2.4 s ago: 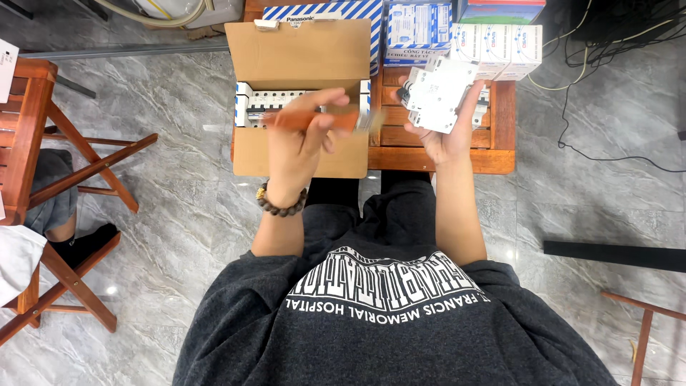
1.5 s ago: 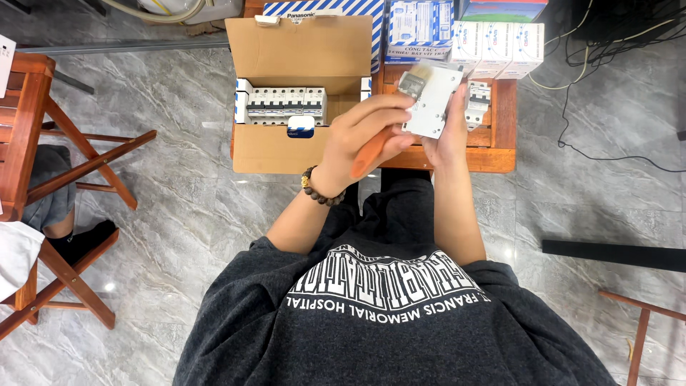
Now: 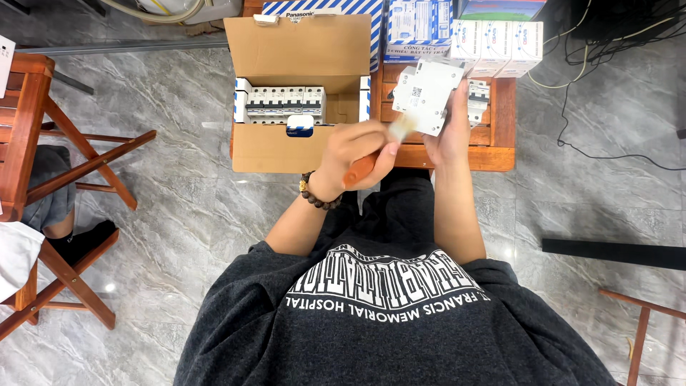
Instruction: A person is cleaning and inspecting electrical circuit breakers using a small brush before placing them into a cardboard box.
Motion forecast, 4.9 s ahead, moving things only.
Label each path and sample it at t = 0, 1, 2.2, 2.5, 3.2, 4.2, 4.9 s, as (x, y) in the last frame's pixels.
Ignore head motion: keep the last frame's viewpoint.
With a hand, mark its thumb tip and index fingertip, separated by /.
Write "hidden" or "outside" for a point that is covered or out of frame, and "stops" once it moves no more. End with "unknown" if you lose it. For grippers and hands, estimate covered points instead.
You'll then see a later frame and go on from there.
small brush with orange handle: (381, 151) (366, 132) (361, 105) (344, 113) (374, 135) (392, 136) (393, 162)
white two-pole circuit breaker: (428, 96) (422, 103) (399, 137) (401, 134) (403, 112) (426, 103) (435, 99)
left hand: (394, 141)/(383, 160) (391, 117)/(383, 136) (398, 80)/(368, 119) (384, 93)/(355, 122) (400, 114)/(384, 141) (413, 142)/(401, 138) (411, 159)/(401, 159)
right hand: (465, 81)/(423, 69) (457, 90)/(432, 73) (396, 161)/(393, 120) (397, 157)/(394, 115) (428, 94)/(395, 90) (450, 99)/(438, 74) (461, 94)/(451, 69)

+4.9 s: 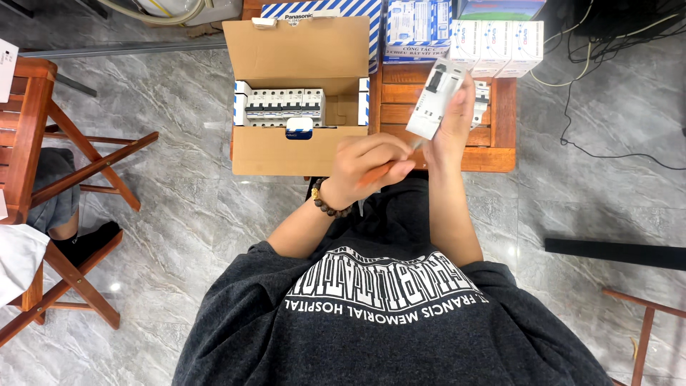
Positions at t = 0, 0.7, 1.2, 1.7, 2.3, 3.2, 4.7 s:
small brush with orange handle: (392, 164) (400, 173) (407, 153) (393, 150) (397, 156) (384, 158) (397, 125)
left hand: (411, 162)/(400, 161) (413, 167)/(408, 169) (419, 159)/(418, 155) (402, 144)/(410, 151) (414, 153)/(422, 153) (395, 152)/(399, 159) (414, 125)/(413, 113)
right hand: (462, 95)/(452, 70) (475, 86)/(446, 69) (470, 81)/(420, 83) (470, 82)/(421, 77) (465, 83)/(406, 82) (470, 92)/(424, 85) (473, 93)/(436, 89)

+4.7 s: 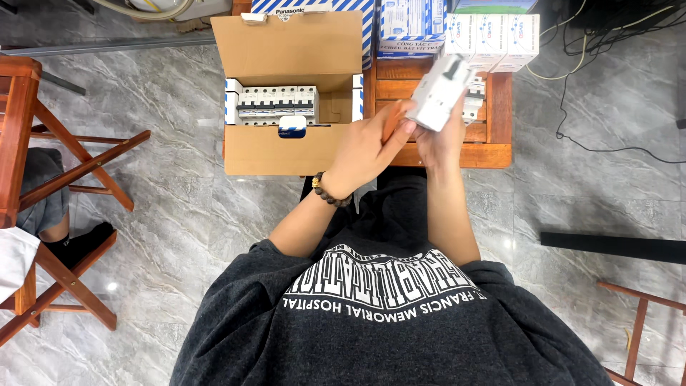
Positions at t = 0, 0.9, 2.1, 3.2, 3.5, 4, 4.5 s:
small brush with orange handle: (391, 122) (383, 144) (377, 144) (391, 132) (374, 132) (357, 140) (381, 126)
white two-pole circuit breaker: (441, 92) (418, 103) (413, 107) (416, 96) stops
left hand: (408, 123)/(407, 110) (407, 146)/(408, 140) (390, 127)/(398, 136) (405, 127)/(410, 129) (388, 121)/(395, 133) (362, 132)/(370, 146) (386, 125)/(395, 133)
right hand: (468, 88)/(431, 84) (443, 84)/(415, 86) (435, 85)/(419, 88) (463, 98)/(430, 75) (466, 98)/(431, 71) (465, 89)/(432, 65) (464, 94)/(431, 72)

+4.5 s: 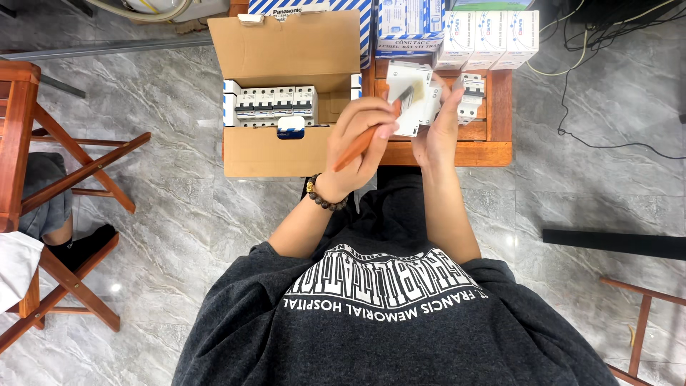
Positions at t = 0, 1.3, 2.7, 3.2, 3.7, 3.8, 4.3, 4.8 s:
small brush with orange handle: (378, 127) (326, 109) (368, 98) (362, 91) (374, 120) (374, 121) (381, 138) (375, 109)
white two-pole circuit breaker: (413, 98) (407, 102) (419, 101) (387, 118) (407, 104) (409, 104) (413, 101) (411, 109)
left hand: (384, 126)/(394, 134) (341, 98)/(350, 105) (402, 123)/(391, 66) (373, 91)/(384, 89) (401, 129)/(398, 109) (401, 129)/(399, 112) (401, 126)/(389, 136) (412, 124)/(410, 74)
right hand: (463, 92)/(430, 71) (458, 95)/(426, 76) (442, 77)/(403, 76) (411, 91)/(392, 99) (432, 78)/(409, 85) (433, 77)/(410, 87) (434, 81)/(408, 88) (426, 88)/(406, 84)

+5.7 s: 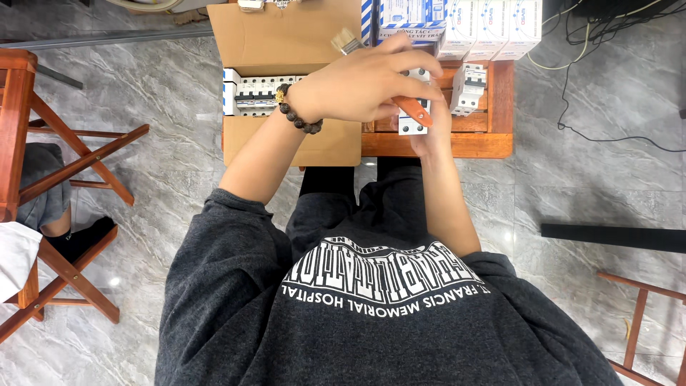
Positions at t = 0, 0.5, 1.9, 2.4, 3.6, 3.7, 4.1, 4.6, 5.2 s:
small brush with orange handle: (384, 81) (379, 97) (369, 117) (301, 84) (303, 103) (302, 104) (299, 100) (313, 117) (348, 98)
white two-pole circuit breaker: (414, 101) (431, 91) (401, 90) (332, 60) (324, 91) stops
white two-pole circuit breaker: (468, 89) (468, 89) (468, 89) (468, 89) (468, 89) (468, 89) (468, 89) (470, 85) (425, 79)
left hand: (401, 105)/(434, 98) (420, 109)/(430, 73) (411, 111)/(383, 77) (333, 70)/(307, 64) (336, 98)/(307, 84) (337, 96)/(306, 83) (321, 89)/(309, 90) (317, 92)/(330, 111) (346, 91)/(360, 90)
right hand: (428, 77)/(412, 73) (442, 75)/(429, 72) (433, 78)/(403, 71) (386, 88)/(380, 76) (358, 119)/(353, 95) (364, 121)/(363, 96) (437, 99)/(496, 96) (454, 92)/(479, 81) (445, 81)/(445, 62)

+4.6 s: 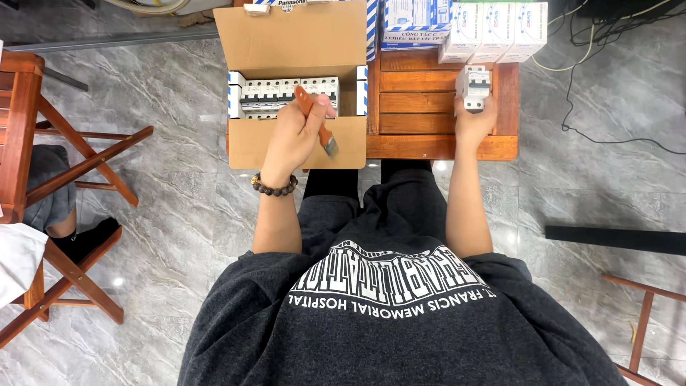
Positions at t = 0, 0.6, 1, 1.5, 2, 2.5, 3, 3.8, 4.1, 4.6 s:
small brush with orange handle: (317, 121) (352, 102) (356, 96) (394, 105) (401, 117) (384, 124) (364, 84) (350, 67) (376, 70) (376, 72)
white two-pole circuit breaker: (474, 88) (429, 82) (424, 81) (424, 87) (430, 84) (432, 81) (430, 85) (420, 96) (410, 110) (405, 112)
left hand: (322, 96)/(334, 115) (350, 95)/(364, 94) (352, 88)/(366, 90) (401, 110)/(408, 108) (410, 112)/(411, 117) (401, 105)/(395, 125) (387, 70)/(385, 98) (361, 42)/(375, 74) (381, 46)/(387, 81) (385, 62)/(390, 93)
right hand: (457, 94)/(482, 84) (448, 84)/(448, 65) (441, 91)/(422, 72) (393, 101)/(445, 55) (402, 104)/(455, 50) (397, 96)/(459, 49) (405, 103)/(457, 57) (396, 109)/(458, 69) (390, 114)/(451, 81) (387, 124)/(440, 86)

